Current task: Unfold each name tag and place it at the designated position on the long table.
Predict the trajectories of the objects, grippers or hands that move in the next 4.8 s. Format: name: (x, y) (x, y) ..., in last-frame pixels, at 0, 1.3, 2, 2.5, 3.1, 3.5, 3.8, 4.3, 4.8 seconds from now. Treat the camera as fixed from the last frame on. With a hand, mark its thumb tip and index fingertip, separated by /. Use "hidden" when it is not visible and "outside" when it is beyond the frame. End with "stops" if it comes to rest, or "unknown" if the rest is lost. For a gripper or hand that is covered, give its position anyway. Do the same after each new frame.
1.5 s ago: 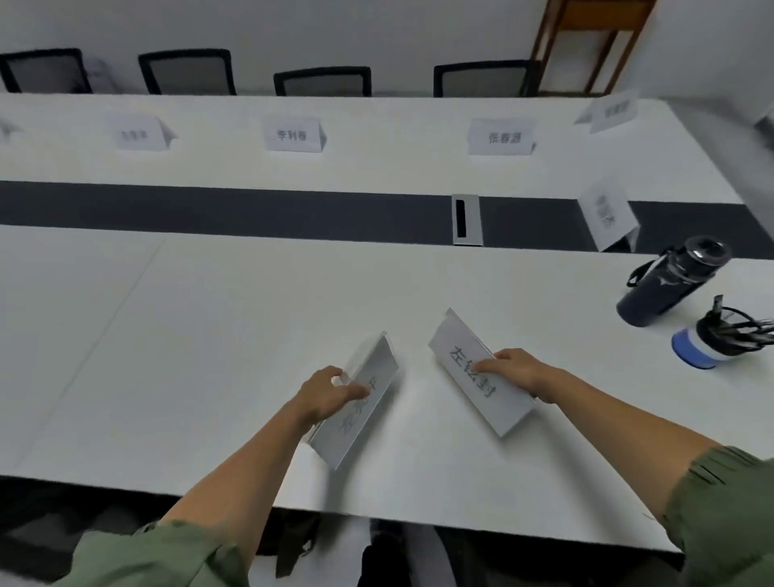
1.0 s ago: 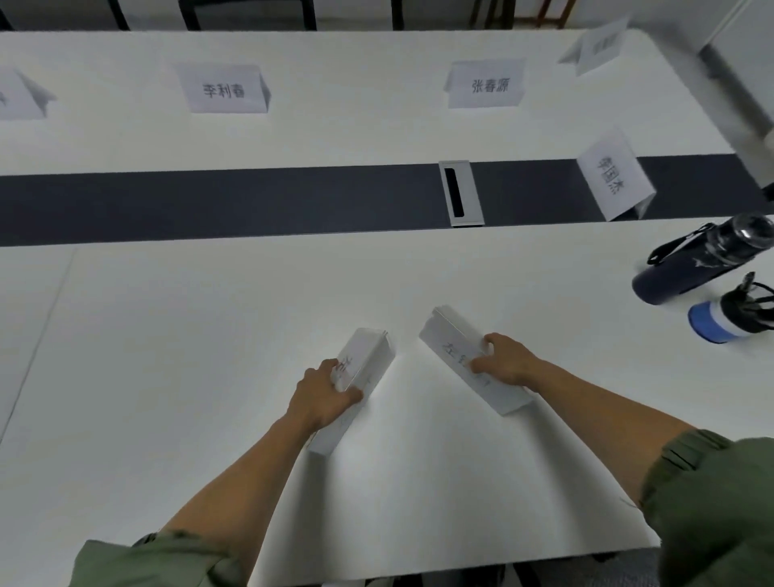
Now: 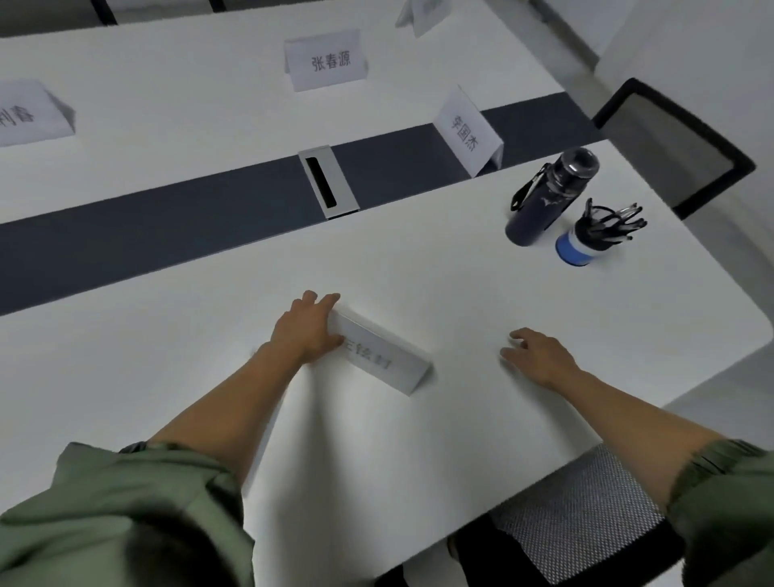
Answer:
white folded name tag (左亮平): hidden (253, 419) (253, 419) (253, 419) (253, 419) (242, 436) (203, 437) (101, 490) (60, 456)
white folded name tag (左铉封): (375, 351) (460, 297) (460, 280) stops
left hand: (343, 338)/(335, 296) (470, 294)/(449, 289) (458, 345)/(437, 336) outside/(319, 569) outside outside outside outside outside
right hand: (503, 349)/(511, 337) (561, 322)/(559, 300) (562, 322)/(560, 301) (483, 392)/(474, 358) (286, 560)/(275, 500) (232, 465)/(206, 430) (157, 470)/(157, 453) (40, 526)/(66, 458) (29, 468)/(57, 431)

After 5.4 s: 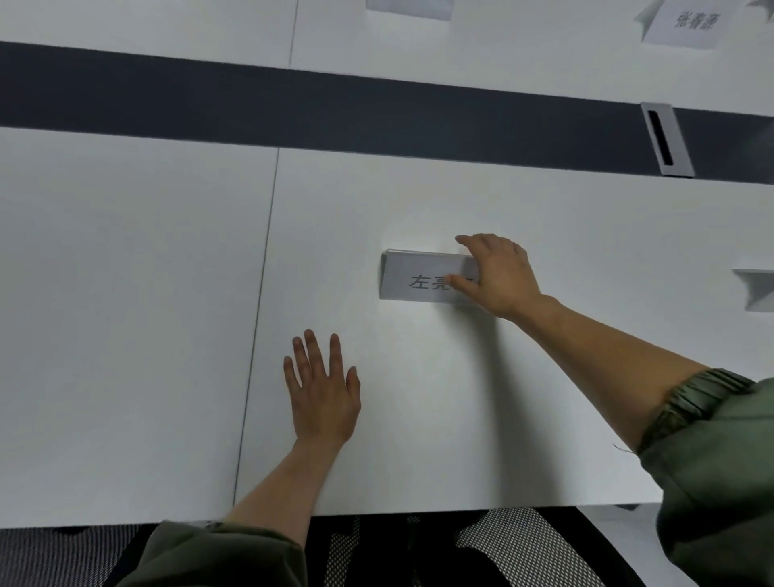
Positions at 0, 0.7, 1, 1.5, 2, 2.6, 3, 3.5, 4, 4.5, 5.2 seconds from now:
white folded name tag (左亮平): (445, 277) (423, 270) stops
left hand: (348, 370)/(327, 341) (583, 434)/(564, 411) outside outside outside outside outside outside outside outside outside
right hand: (448, 277)/(460, 240) (740, 505)/(736, 477) outside outside outside outside outside outside outside outside outside

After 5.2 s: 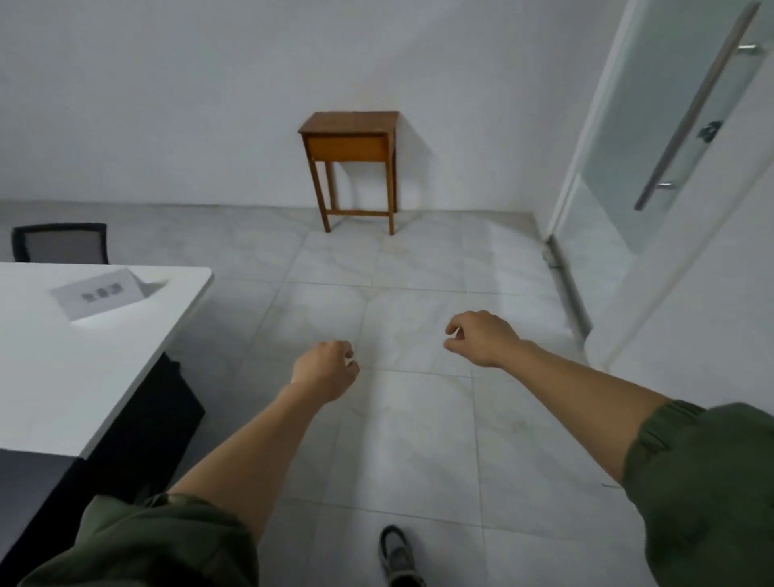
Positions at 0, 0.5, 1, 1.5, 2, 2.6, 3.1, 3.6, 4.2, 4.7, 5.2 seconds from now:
white folded name tag (张春源): (100, 294) (100, 294) (100, 294) (100, 294) (100, 294) (100, 294) (95, 318) (93, 311) (176, 310) (304, 333) (393, 484)
left hand: (356, 360)/(349, 352) (301, 262)/(295, 262) (248, 243)/(243, 248) (164, 262)/(161, 269) (134, 274)/(131, 287) (112, 271)/(107, 292) (112, 299)/(117, 308) (104, 295)/(100, 296) (196, 286)/(190, 297) (329, 304)/(327, 321) (431, 445)/(439, 478)
right hand: (445, 342)/(449, 333) (362, 239)/(365, 237) (292, 210)/(293, 210) (204, 219)/(204, 221) (145, 241)/(145, 243) (104, 277)/(93, 283) (105, 285)/(90, 287) (106, 285)/(88, 288) (147, 291)/(140, 302) (218, 327)/(209, 340) (256, 487)/(244, 525)

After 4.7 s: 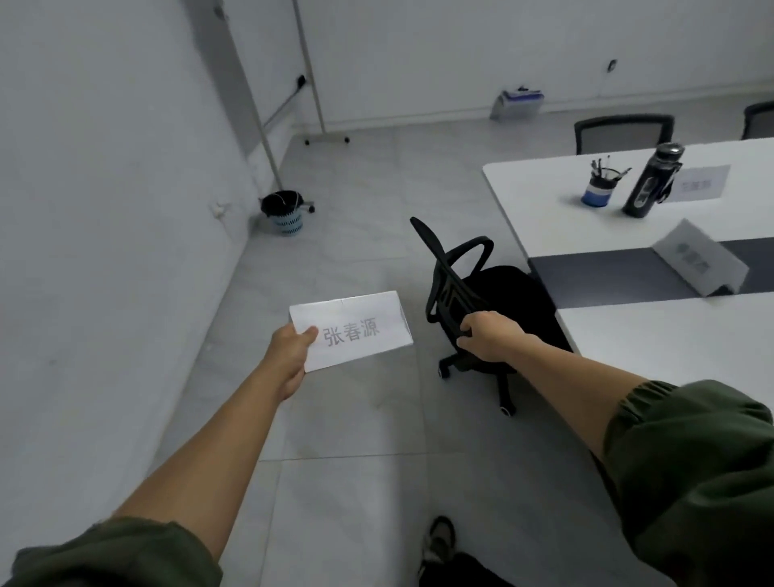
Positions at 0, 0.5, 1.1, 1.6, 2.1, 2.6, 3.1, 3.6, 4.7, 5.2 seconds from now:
white folded name tag (张春源): (351, 330) (265, 239) (261, 163) (312, 122) (356, 98) (421, 83) (487, 67) (549, 55) (708, 39) outside
left hand: (315, 334)/(318, 324) (237, 241)/(239, 237) (241, 160)/(247, 158) (296, 118)/(300, 117) (344, 91)/(347, 92) (410, 71)/(414, 73) (477, 54)/(480, 55) (542, 38)/(546, 39) (704, 20)/(709, 18) outside
right hand: (461, 340)/(468, 335) (350, 242)/(354, 238) (323, 175)/(331, 176) (363, 132)/(370, 134) (398, 110)/(405, 113) (448, 93)/(455, 96) (510, 77)/(516, 81) (562, 64)/(569, 69) (720, 50)/(726, 56) outside

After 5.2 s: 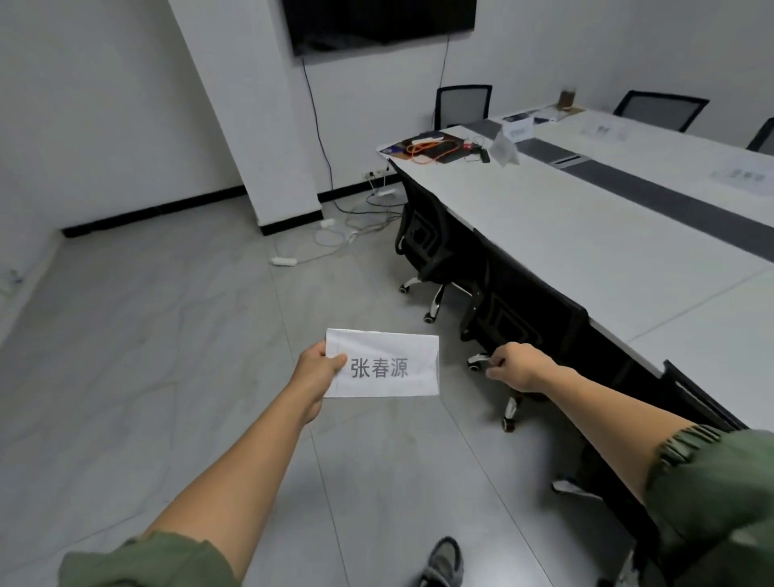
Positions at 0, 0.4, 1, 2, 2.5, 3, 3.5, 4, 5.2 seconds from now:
white folded name tag (张春源): (382, 363) (394, 266) (471, 206) (575, 223) (599, 243) (618, 254) (615, 255) (621, 254) (624, 256)
left hand: (343, 360)/(350, 349) (367, 247)/(373, 240) (452, 174)/(459, 171) (564, 184)/(572, 181) (586, 200)/(592, 200) (606, 207)/(610, 209) (602, 208)/(606, 210) (606, 204)/(620, 205) (470, 163)/(468, 166)
right hand: (488, 375)/(494, 376) (474, 264)/(480, 266) (533, 220)/(539, 224) (606, 252)/(620, 257) (606, 254)/(625, 259) (606, 256)/(625, 262) (606, 255)/(624, 262) (606, 255)/(626, 261) (539, 189)/(544, 195)

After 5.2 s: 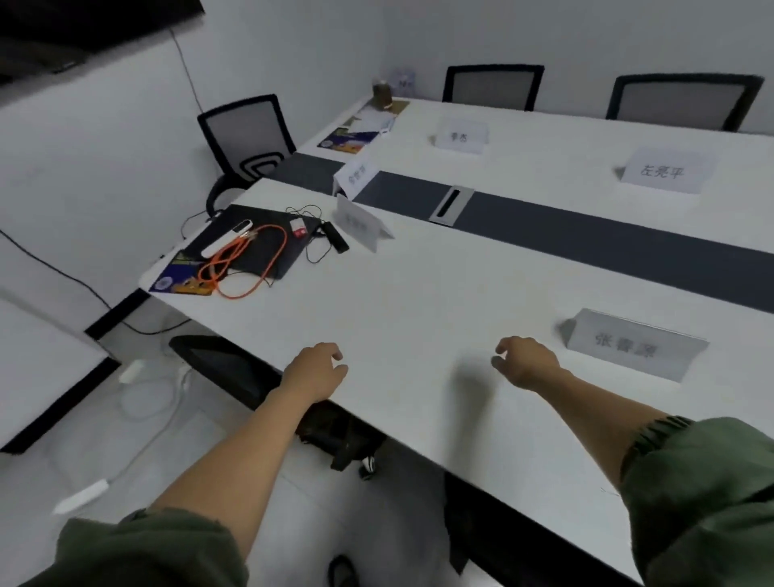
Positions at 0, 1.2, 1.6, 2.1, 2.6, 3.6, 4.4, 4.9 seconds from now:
white folded name tag (左铉封): (362, 224) (362, 224) (362, 224) (362, 224) (362, 224) (366, 244) (355, 255) (353, 250)
left hand: (344, 364)/(339, 357) (244, 301)/(247, 300) (291, 260)/(298, 257) (329, 247)/(339, 242) (330, 225)/(337, 213) (368, 231)/(373, 226) (356, 240)/(361, 236) (346, 236)/(354, 227)
right hand: (494, 356)/(499, 352) (337, 299)/(348, 295) (374, 291)/(389, 285) (379, 290)/(400, 282) stops

